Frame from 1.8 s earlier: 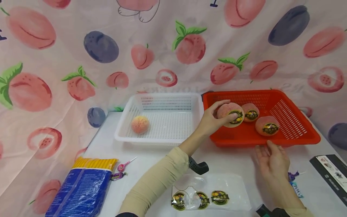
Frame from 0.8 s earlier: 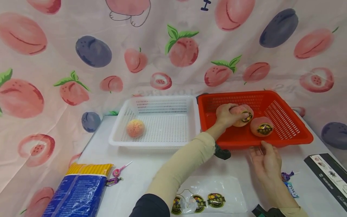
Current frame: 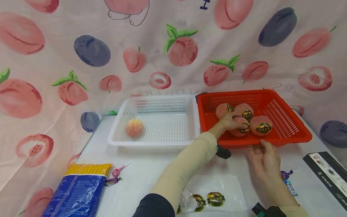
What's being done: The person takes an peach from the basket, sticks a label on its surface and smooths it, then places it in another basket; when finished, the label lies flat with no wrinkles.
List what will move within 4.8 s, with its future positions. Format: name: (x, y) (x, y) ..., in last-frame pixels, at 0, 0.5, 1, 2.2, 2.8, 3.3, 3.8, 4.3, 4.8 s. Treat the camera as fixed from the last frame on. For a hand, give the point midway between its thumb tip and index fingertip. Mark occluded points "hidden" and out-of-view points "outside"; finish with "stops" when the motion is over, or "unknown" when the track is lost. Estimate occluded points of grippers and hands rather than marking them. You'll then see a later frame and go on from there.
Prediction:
left hand: (245, 121) (239, 121) (210, 149) (167, 142) (162, 143) stops
right hand: (265, 137) (265, 137) (269, 144) (203, 113) (168, 102) (146, 108) (137, 118) (132, 126) (134, 125)

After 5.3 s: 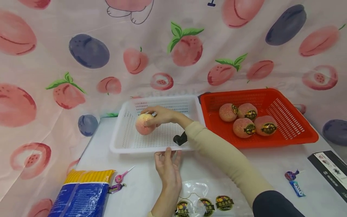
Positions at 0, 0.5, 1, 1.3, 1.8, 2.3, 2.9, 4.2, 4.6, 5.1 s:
pink and yellow peach: (145, 124) (156, 122) (179, 130) (193, 140) (209, 163) (205, 168) (202, 167) (201, 164) stops
black and gold oval label: (224, 203) (224, 203) (224, 203) (224, 203) (224, 203) (224, 203) (224, 203) (227, 197) (226, 190) (212, 181)
left hand: (168, 147) (169, 147) (168, 146) (169, 148) (169, 148) (189, 160) (197, 166) (193, 182) (189, 176) (207, 182)
right hand: (143, 120) (157, 116) (183, 124) (198, 132) (215, 154) (209, 157) (207, 157) (223, 201) (222, 193) (208, 184)

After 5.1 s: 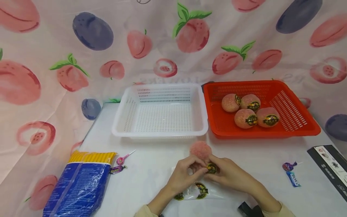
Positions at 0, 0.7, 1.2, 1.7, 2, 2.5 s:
black and gold oval label: (211, 168) (201, 159) (202, 158) (203, 157) (203, 160) (203, 163)
left hand: (205, 168) (196, 157) (197, 151) (203, 146) (204, 148) (201, 150)
right hand: (206, 171) (205, 153) (204, 151) (202, 152) (203, 154) (206, 155)

